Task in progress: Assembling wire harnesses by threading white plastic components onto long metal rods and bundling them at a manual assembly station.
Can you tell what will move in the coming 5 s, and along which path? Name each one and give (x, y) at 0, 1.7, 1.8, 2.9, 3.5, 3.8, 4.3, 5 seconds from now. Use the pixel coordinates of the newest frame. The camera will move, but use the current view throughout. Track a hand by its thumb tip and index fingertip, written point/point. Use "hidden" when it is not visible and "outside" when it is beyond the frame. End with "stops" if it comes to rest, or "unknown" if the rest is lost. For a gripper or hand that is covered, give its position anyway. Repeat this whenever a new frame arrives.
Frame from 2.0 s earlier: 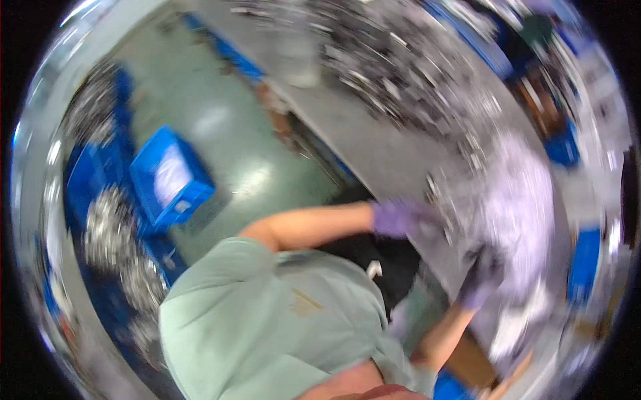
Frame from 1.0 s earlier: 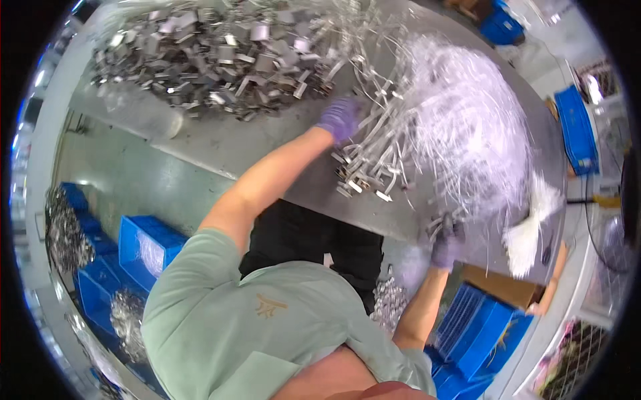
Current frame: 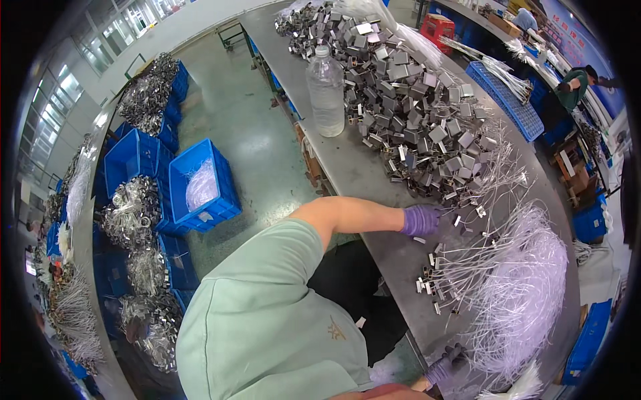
white wire with metal end piece: (473, 203) (374, 232) (372, 231) (405, 254) (414, 258) (433, 256) (436, 251) (437, 251)
left hand: (427, 230)/(430, 228) (277, 242)/(287, 239) (275, 242)/(285, 238) (288, 238)/(299, 234) (298, 241)/(309, 235) (328, 253)/(341, 246) (360, 264)/(369, 255) (388, 244)/(396, 242)
right hand: (462, 347)/(458, 347) (428, 246)/(429, 242) (431, 243)/(431, 240) (488, 268)/(485, 263) (492, 264)/(488, 257) (510, 246)/(506, 238) (451, 250)/(448, 247) (420, 251)/(415, 260)

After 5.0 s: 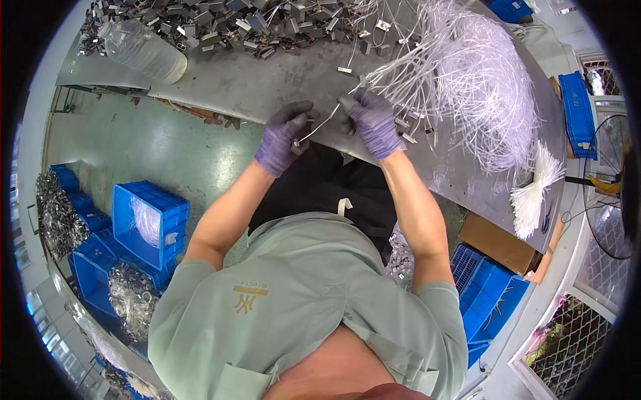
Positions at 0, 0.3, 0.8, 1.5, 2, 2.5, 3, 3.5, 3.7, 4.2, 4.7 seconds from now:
white wire with metal end piece: (361, 85) (345, 49) (375, 61) (403, 81) (370, 62) (397, 66) hidden hidden hidden hidden hidden
white wire with metal end piece: (358, 35) (358, 35) (358, 35) (358, 35) (358, 35) (358, 35) (346, 43) (336, 52) (299, 82) (282, 108) (321, 107)
left hand: (304, 116)/(312, 107) (330, 89)/(333, 79) (349, 101)/(363, 112) (361, 99)/(366, 97) (355, 108)/(351, 88) (361, 99)/(362, 83) (381, 82)/(372, 61) (309, 99)/(303, 89) (248, 145)/(248, 160) (213, 201)/(218, 215) (214, 199)/(215, 212)
right hand: (342, 98)/(344, 109) (330, 122)/(337, 122) (354, 103)/(362, 102) (416, 72)/(411, 79) (353, 91)/(363, 93) (362, 96)/(363, 105) (527, 119)/(510, 110) (370, 97)/(363, 97) (344, 94)/(339, 94) (353, 78)/(353, 74) (423, 54)/(418, 50)

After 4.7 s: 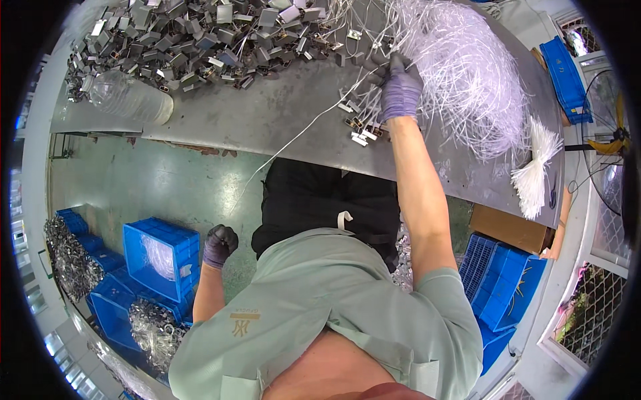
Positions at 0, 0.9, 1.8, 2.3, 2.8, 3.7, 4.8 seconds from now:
white wire with metal end piece: (306, 128) (322, 109) (376, 63) hidden hidden hidden hidden
white wire with metal end piece: hidden hidden hidden (348, 30) (257, 146) (293, 134) (327, 113)
left hand: (220, 229)/(223, 241) (250, 204)/(251, 219) (366, 83)/(355, 64) (335, 80)/(332, 77) (234, 180)/(244, 180) (216, 222)/(226, 219) (282, 162)/(295, 162)
right hand: (396, 56)/(392, 53) (347, 89)/(349, 90) (447, 104)/(423, 106) (363, 156)/(370, 153) (316, 142)/(315, 136) (378, 72)/(374, 68) (314, 134)/(316, 137)

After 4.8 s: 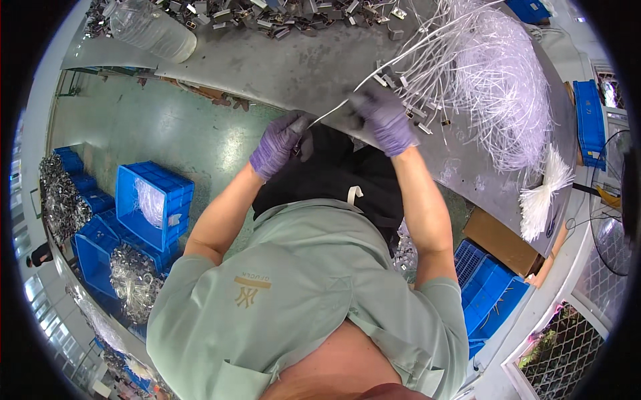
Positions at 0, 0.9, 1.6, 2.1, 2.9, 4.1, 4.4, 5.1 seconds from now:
white wire with metal end piece: (366, 80) (506, 156) (496, 194) (487, 246) hidden hidden hidden hidden
white wire with metal end piece: hidden hidden hidden (396, 7) (299, 61) (336, 108) (343, 102) (376, 93)
left hand: (307, 120)/(319, 123) (318, 98)/(318, 83) (321, 85)/(320, 75) (387, 42)/(395, 33) (247, 133)/(244, 130) (237, 175)/(237, 174) (267, 168)/(269, 169) (309, 141)/(314, 123)
right hand: (348, 98)/(348, 102) (494, 162)/(497, 162) (478, 216)/(480, 217) (461, 291)/(458, 289) (382, 130)/(374, 128) (436, 73)/(427, 68) (363, 92)/(360, 93) (360, 104)/(357, 111)

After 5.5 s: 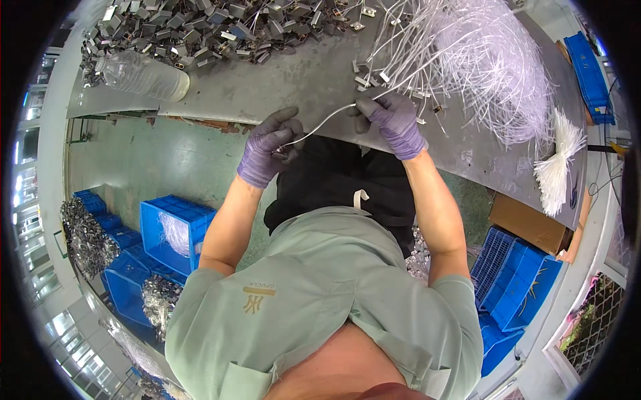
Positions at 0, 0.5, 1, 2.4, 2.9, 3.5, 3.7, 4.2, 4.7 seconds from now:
white wire with metal end piece: (379, 97) (402, 97) hidden hidden hidden hidden hidden hidden hidden
bundle of white wires with metal end pieces: (409, 52) (409, 52) (413, 49) (368, 40) outside (331, 10) (337, 12) (347, 4) outside
left hand: (284, 133)/(295, 109) (309, 102)/(313, 80) (367, 70)/(358, 51) (344, 76)/(343, 62) (336, 38)/(337, 15) (336, 53)/(330, 24) (336, 62)/(332, 30) (350, 47)/(344, 23) (392, 7)/outside
right hand: (360, 103)/(356, 107) (338, 106)/(343, 124) (431, 84)/(438, 81) (392, 74)/(396, 72) (452, 93)/(454, 88) (404, 86)/(406, 73) (403, 98)/(402, 93) (406, 67)/(427, 28) outside

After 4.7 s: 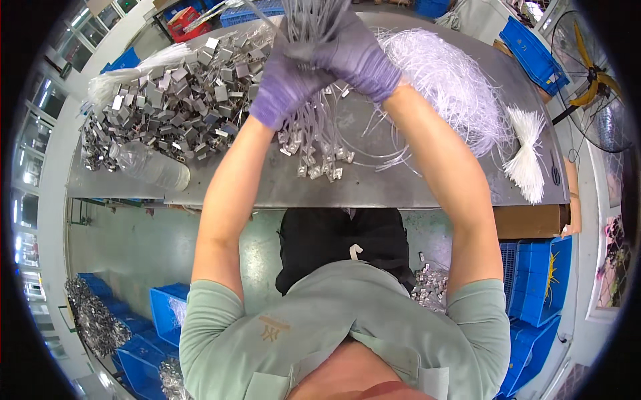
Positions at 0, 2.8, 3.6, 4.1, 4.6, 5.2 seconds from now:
bundle of white wires with metal end pieces: (311, 65) (319, 73) (291, 85) (302, 89) stops
left hand: (335, 90)/(324, 28) (355, 27)/(350, 21) (307, 55)/(304, 51) (299, 57)/(298, 51) (299, 54)/(299, 56) (298, 59)/(301, 51)
right hand: (287, 49)/(292, 23) outside (505, 152)/(504, 151) (509, 185)/(512, 187) (513, 182)/(513, 184) (511, 178)/(512, 182)

